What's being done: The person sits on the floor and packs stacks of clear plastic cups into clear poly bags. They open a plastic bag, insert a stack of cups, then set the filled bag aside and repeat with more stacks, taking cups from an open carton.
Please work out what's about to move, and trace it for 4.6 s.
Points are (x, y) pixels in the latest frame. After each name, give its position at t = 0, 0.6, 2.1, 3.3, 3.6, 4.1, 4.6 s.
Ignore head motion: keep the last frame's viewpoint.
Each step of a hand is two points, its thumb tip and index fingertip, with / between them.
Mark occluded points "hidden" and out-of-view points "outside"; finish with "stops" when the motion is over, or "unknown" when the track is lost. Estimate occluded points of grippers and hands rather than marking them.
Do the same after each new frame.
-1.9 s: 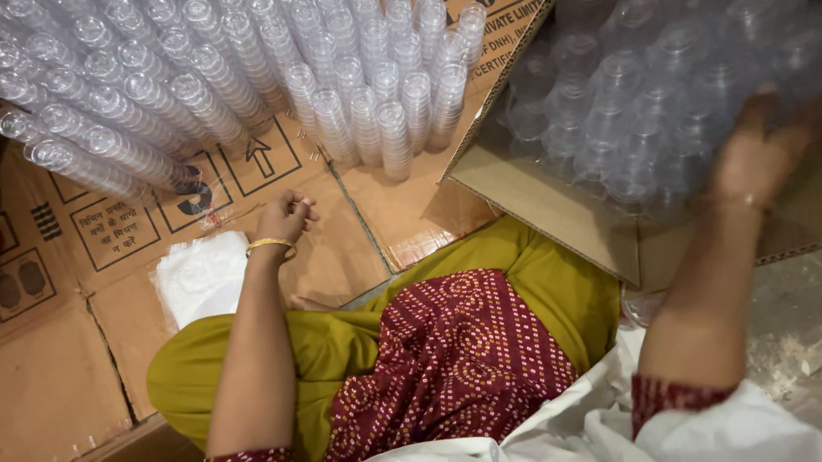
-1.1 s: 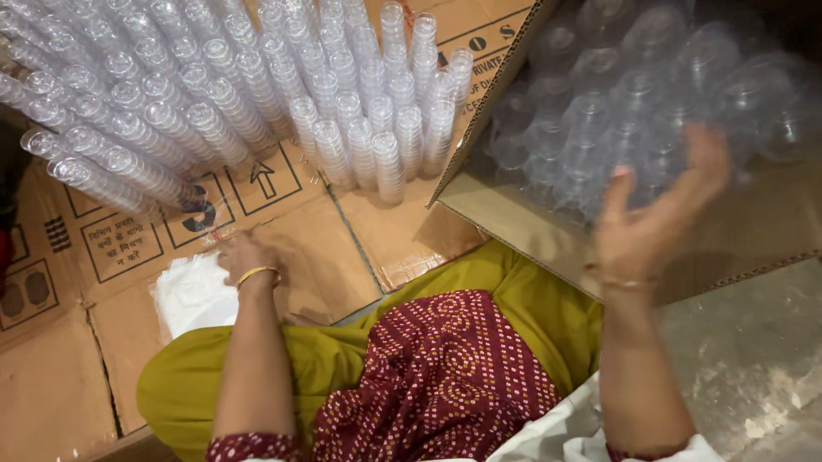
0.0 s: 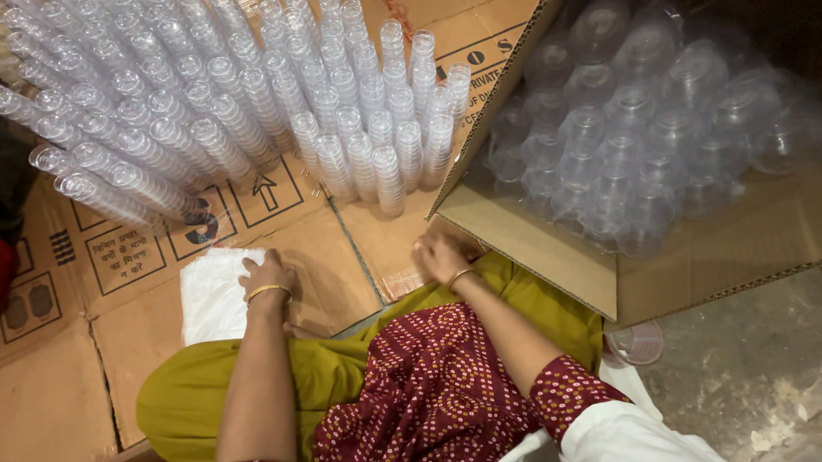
pile of white poly bags: (220, 295) (218, 295) (243, 302) (266, 299) (266, 297) (239, 293) (239, 293)
handful of clear poly bags: hidden hidden hidden hidden hidden (291, 215) (346, 181)
left hand: (289, 270)/(275, 253) (292, 254)/(273, 236) (277, 273)/(252, 256) (270, 268)/(272, 255) (274, 269)/(275, 258) (260, 211)/(263, 193) (250, 199)/(272, 189)
right hand: (418, 245)/(416, 242) (418, 221)/(425, 212) (422, 284)/(417, 275) (418, 274)/(415, 271) (417, 273)/(414, 269) (393, 279)/(397, 260) (366, 172)/(368, 153)

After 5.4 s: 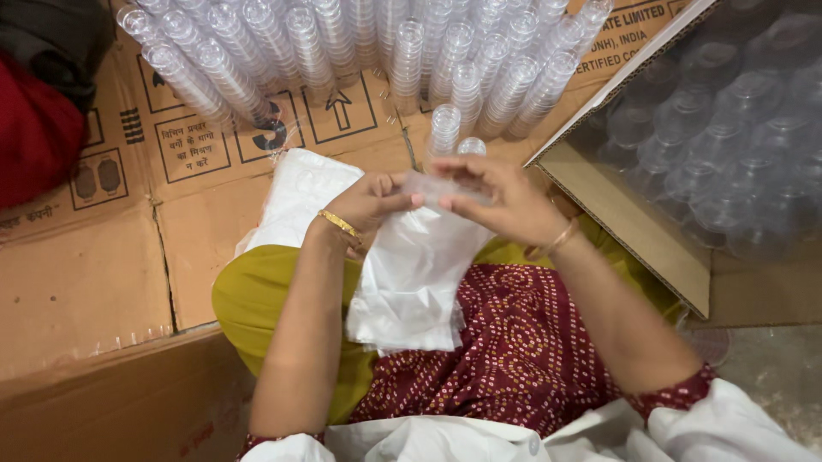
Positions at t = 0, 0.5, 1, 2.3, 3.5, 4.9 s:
handful of clear poly bags: (414, 269) (440, 261) (443, 243) (434, 267) (394, 230) (427, 219)
stack of clear plastic cups: (470, 151) (470, 151) (470, 151) (451, 195) (459, 111) (471, 92)
stack of clear plastic cups: (443, 131) (443, 131) (443, 131) (443, 131) (455, 167) (466, 141)
clear poly bag: hidden hidden hidden (454, 205) (456, 127) (469, 101)
left hand: (418, 199)/(431, 191) (433, 177)/(427, 179) (437, 166)/(441, 169) (435, 200)/(420, 193) (416, 161)/(414, 140) (427, 176)/(423, 174)
right hand: (445, 206)/(439, 174) (457, 190)/(452, 187) (468, 181)/(470, 178) (471, 216)/(476, 186) (451, 211)/(461, 175) (455, 188)/(457, 183)

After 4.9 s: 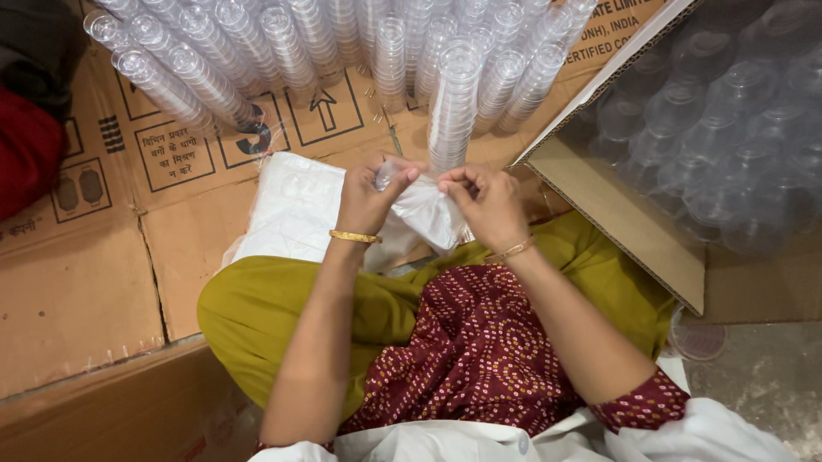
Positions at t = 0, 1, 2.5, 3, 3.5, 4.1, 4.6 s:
handful of clear poly bags: (417, 218) (449, 211) (395, 229) (397, 227) (399, 188) (400, 218) (415, 229)
stack of clear plastic cups: (456, 92) (456, 92) outside hidden hidden hidden hidden
stack of clear plastic cups: (447, 151) (447, 151) (634, 179) hidden hidden hidden hidden
stack of clear plastic cups: (449, 98) (449, 98) (449, 98) (449, 98) (446, 100) (438, 156) (441, 151)
clear poly bag: (453, 105) (453, 105) (754, 111) hidden hidden hidden hidden
left hand: (415, 174)/(412, 172) (453, 152)/(451, 154) (400, 143)/(410, 149) (404, 163)/(412, 169) (443, 133)/(416, 103) (431, 174)/(407, 129) (419, 181)/(417, 178)
right hand: (444, 186)/(446, 181) (480, 166)/(473, 158) (560, 239)/(563, 218) outside unknown

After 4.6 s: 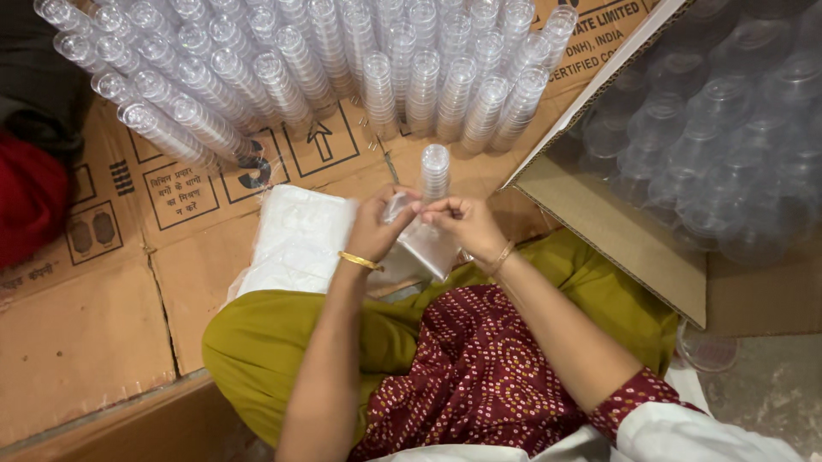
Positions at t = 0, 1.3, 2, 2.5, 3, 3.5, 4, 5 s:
handful of clear poly bags: (415, 250) (397, 227) (376, 239) (404, 246) (413, 258) (416, 261) (370, 274) (412, 250)
stack of clear plastic cups: (435, 173) (436, 198) (429, 125) (424, 157) (424, 157) (424, 157) (532, 143) outside
stack of clear plastic cups: (379, 96) (382, 106) (436, 176) (434, 194) (434, 194) (434, 194) (505, 194) (685, 193)
clear poly bag: hidden hidden hidden hidden hidden hidden (422, 214) (806, 146)
left hand: (415, 204)/(414, 201) (398, 149)/(359, 121) (423, 193)/(414, 158) (397, 193)/(398, 193) (417, 207)/(417, 203) (417, 203)/(417, 205) (363, 149)/(380, 157) (398, 166)/(404, 170)
right hand: (428, 217)/(423, 211) (427, 225)/(445, 180) (434, 217)/(439, 188) (446, 221)/(440, 214) (435, 219)/(432, 214) (433, 220)/(429, 212) (468, 121)/(464, 123) (606, 234)/(622, 216)

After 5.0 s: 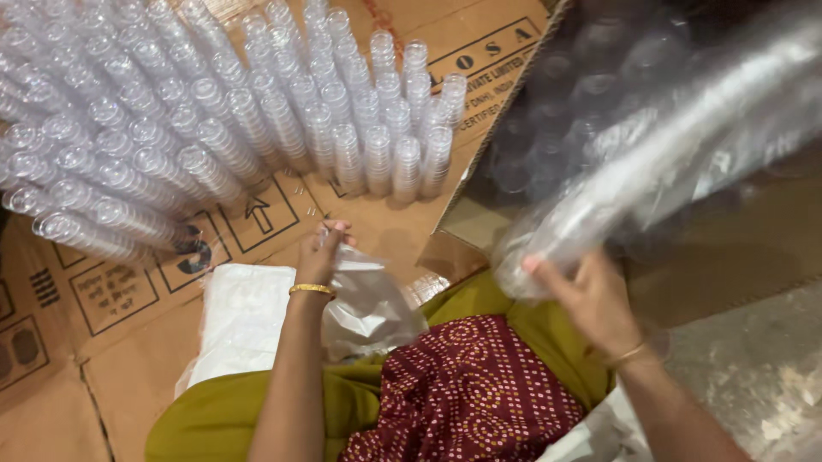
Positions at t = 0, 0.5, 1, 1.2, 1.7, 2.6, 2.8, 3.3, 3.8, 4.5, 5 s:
handful of clear poly bags: (367, 303) (361, 311) (360, 272) (357, 254) (316, 289) (350, 307) (365, 304) (383, 308) (384, 307) (384, 300) (348, 324)
stack of clear plastic cups: (376, 158) (376, 158) (376, 158) (345, 150) (352, 208) (359, 213) stops
stack of clear plastic cups: (406, 168) (406, 168) (406, 168) (406, 168) (416, 174) (388, 240) (388, 240) (388, 240) (388, 240) (388, 240) (390, 248)
left hand: (340, 224)/(347, 226) (340, 231)/(348, 234) (351, 198)/(333, 189) (363, 182)/(326, 164) (365, 239)/(341, 212) (331, 231)/(342, 248) (345, 242)/(370, 258) (375, 262)/(381, 254) (380, 255)/(377, 251) (378, 257)/(383, 254) (339, 241)/(363, 246)

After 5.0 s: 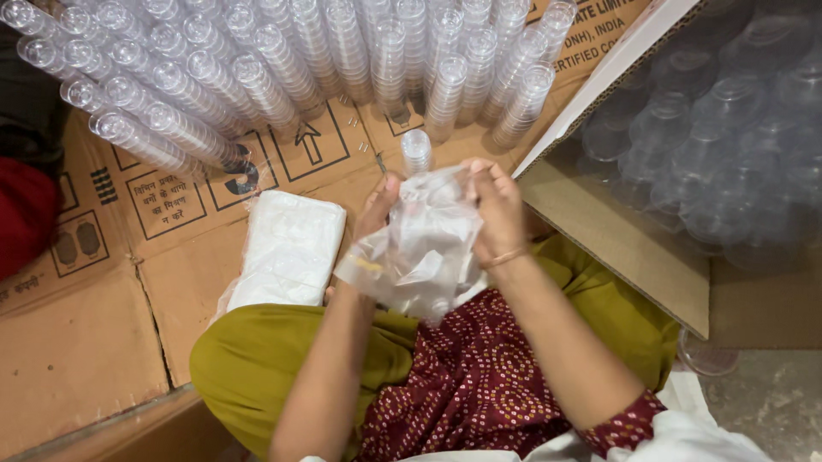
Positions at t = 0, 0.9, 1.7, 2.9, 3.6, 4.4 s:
handful of clear poly bags: (389, 272) (387, 266) (392, 254) (455, 284) (457, 278) (423, 283)
stack of clear plastic cups: (416, 151) (412, 169) (442, 206) (446, 193) (446, 193) hidden
stack of clear plastic cups: (441, 199) (440, 209) (458, 152) (463, 156) (463, 156) hidden
clear poly bag: (430, 231) (438, 214) (453, 166) (459, 163) (459, 163) hidden
left hand: (392, 185)/(415, 193) (422, 196)/(402, 159) (417, 207)/(403, 167) (458, 225)/(463, 211) (461, 216)/(462, 219) (437, 139)/(435, 151)
right hand: (477, 166)/(465, 172) (434, 236)/(449, 196) (450, 226)/(461, 195) (482, 234)/(484, 229) (487, 222)/(480, 212) (490, 176)/(490, 173)

